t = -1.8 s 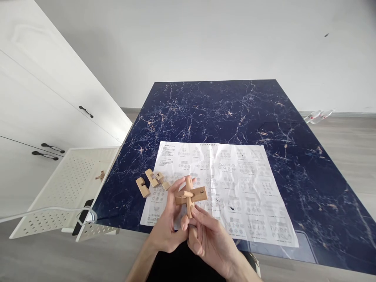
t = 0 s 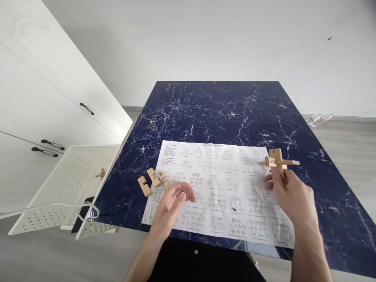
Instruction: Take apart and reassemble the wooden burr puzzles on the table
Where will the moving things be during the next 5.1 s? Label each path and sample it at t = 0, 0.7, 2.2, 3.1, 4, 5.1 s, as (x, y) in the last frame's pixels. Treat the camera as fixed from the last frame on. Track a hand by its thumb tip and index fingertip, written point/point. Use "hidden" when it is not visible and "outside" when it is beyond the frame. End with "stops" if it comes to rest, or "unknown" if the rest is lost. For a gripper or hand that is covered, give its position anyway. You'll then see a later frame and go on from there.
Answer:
flat wooden puzzle slat marked 1: (276, 159) (282, 169) stops
flat wooden puzzle slat marked 2: (273, 162) (280, 168) stops
flat wooden puzzle slat marked 3: (282, 163) (286, 171) stops
notched wooden block marked 1: (145, 186) (145, 186) (197, 203) (178, 190) (166, 179) (185, 191)
notched wooden block marked 2: (153, 177) (153, 177) (200, 194) (196, 197) stops
notched wooden block marked 3: (164, 179) (164, 179) (208, 195) stops
left hand: (184, 193)/(192, 188) (189, 199)/(194, 200) (214, 214)/(207, 176) (179, 197)/(181, 180) (172, 181)/(170, 172) (188, 194)/(185, 190)
right hand: (272, 173)/(271, 181) (235, 196)/(235, 200) (234, 196)/(232, 200) (210, 204)/(209, 199) stops

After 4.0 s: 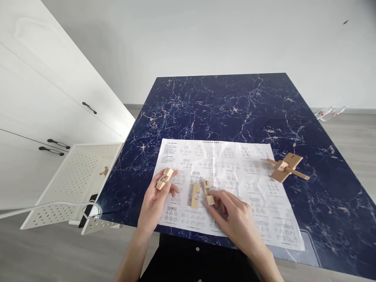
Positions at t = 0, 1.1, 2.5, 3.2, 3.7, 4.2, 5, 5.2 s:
notched wooden block marked 1: (164, 179) (184, 190) (191, 197) (191, 198) (193, 200) (193, 200) (174, 189) (177, 189)
notched wooden block marked 3: (209, 192) (209, 193) (184, 195) (191, 196) (194, 195) (195, 195) (173, 183) (175, 183)
left hand: (171, 180)/(170, 170) (187, 194)/(184, 189) (184, 199)/(198, 202) (191, 205)/(197, 186) (196, 209)/(197, 219) (199, 216)/(205, 202) (184, 198)/(174, 176) (186, 201)/(177, 177)
right hand: (209, 203)/(209, 198) (209, 203)/(208, 197) (195, 205)/(193, 198) (199, 203)/(200, 198) (200, 201)/(202, 198) (201, 199)/(201, 198) (192, 208)/(192, 184) (191, 212)/(195, 185)

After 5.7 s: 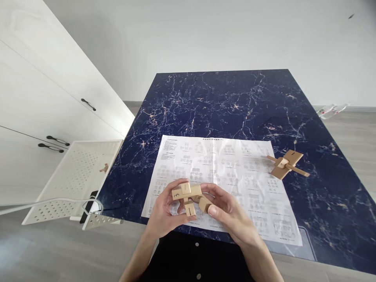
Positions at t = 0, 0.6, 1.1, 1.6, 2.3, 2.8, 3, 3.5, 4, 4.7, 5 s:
notched wooden block marked 1: (189, 201) (187, 195) (187, 195) (188, 202) (199, 215) (200, 215) (199, 215) (195, 209) (194, 207) (197, 218) (238, 181)
notched wooden block marked 2: (204, 204) (215, 197) (214, 195) (216, 202) (209, 211) (209, 211) (205, 210) (200, 205) (196, 205) (201, 216) (238, 177)
notched wooden block marked 3: (186, 192) (185, 187) (185, 186) (185, 192) (197, 203) (199, 206) (198, 202) (192, 198) (191, 197) (195, 213) (239, 179)
left hand: (195, 217)/(187, 183) (195, 209)/(185, 179) (195, 208)/(186, 179) (197, 216)/(187, 184) (203, 221)/(200, 193) (203, 219)/(202, 195) (202, 220)/(200, 194) (201, 220)/(194, 190) (201, 222)/(194, 188) (203, 245)/(201, 196) (196, 219)/(193, 178)
right hand: (206, 208)/(197, 190) (211, 189)/(201, 194) (209, 202)/(201, 176) (225, 191)/(204, 205) (217, 192)/(191, 204) (216, 190)/(189, 195) (208, 193)/(185, 196) (203, 198)/(184, 200) (204, 197)/(186, 208) (205, 206)/(209, 237) (239, 187)/(227, 196)

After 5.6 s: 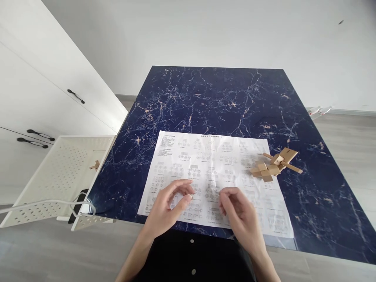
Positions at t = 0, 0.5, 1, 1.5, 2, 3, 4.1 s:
right hand: (221, 194)/(218, 202) (212, 200)/(209, 203) stops

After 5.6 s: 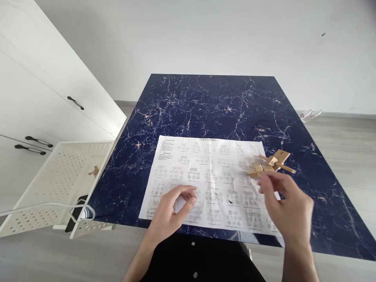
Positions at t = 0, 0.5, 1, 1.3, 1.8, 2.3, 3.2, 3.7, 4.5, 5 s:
flat wooden puzzle slat marked 1: (278, 160) (278, 159) (258, 168) (197, 209) (189, 211) (178, 192) (182, 193) (194, 209) (193, 208) (192, 202)
flat wooden puzzle slat marked 2: (273, 161) (273, 160) (254, 169) (194, 203) (187, 200) (177, 201) (177, 201) (192, 199) (194, 199) (193, 203)
flat wooden puzzle slat marked 3: (280, 165) (279, 165) (258, 173) (198, 208) (189, 210) (182, 196) (182, 195) (193, 204) (190, 203) (189, 201)
left hand: (195, 199)/(198, 193) (194, 200)/(197, 194) (195, 199)/(198, 191) (189, 247)/(190, 178) (195, 240)/(196, 189) (174, 209)/(185, 181) (176, 213)/(187, 181) (202, 231)/(196, 185) (203, 235)/(191, 182) (200, 224)/(196, 196)
right hand: (261, 178)/(260, 178) (285, 165)/(283, 166) (267, 183)/(267, 178) (210, 214)/(206, 212) (204, 214)/(200, 212) (193, 213)/(195, 203) (190, 207)/(193, 217) (196, 200)/(195, 197) (202, 203)/(203, 202) (201, 198)/(201, 200)

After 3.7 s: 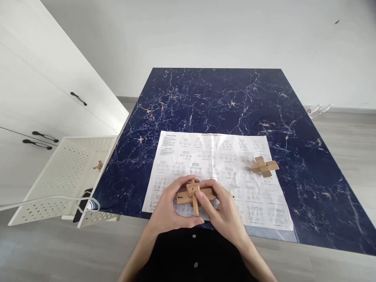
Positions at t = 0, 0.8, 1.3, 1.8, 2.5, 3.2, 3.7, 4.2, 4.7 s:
flat wooden puzzle slat marked 1: (194, 201) (194, 199) (193, 194) (208, 179) (197, 194) (195, 201) (194, 201) (181, 189) (155, 177)
flat wooden puzzle slat marked 2: (193, 190) (195, 191) (194, 194) (170, 178) (164, 168) stops
flat wooden puzzle slat marked 3: (194, 196) (191, 195) (190, 193) (208, 177) (195, 192) (192, 200) (191, 199) (227, 183) (188, 169)
left hand: (203, 222)/(197, 178) (204, 226)/(192, 175) (201, 215)/(197, 189) (169, 175)/(165, 163) (197, 217)/(183, 168) (203, 240)/(181, 165) (205, 228)/(183, 168) (194, 208)/(174, 166) (169, 184)/(149, 160)
right hand: (197, 193)/(196, 190) (203, 195)/(204, 195) (202, 191)/(202, 193) (218, 182)/(218, 183) (208, 193)/(207, 190) (207, 199)/(205, 195) (205, 198)/(203, 195) (243, 180)/(241, 183) (196, 188)/(196, 173)

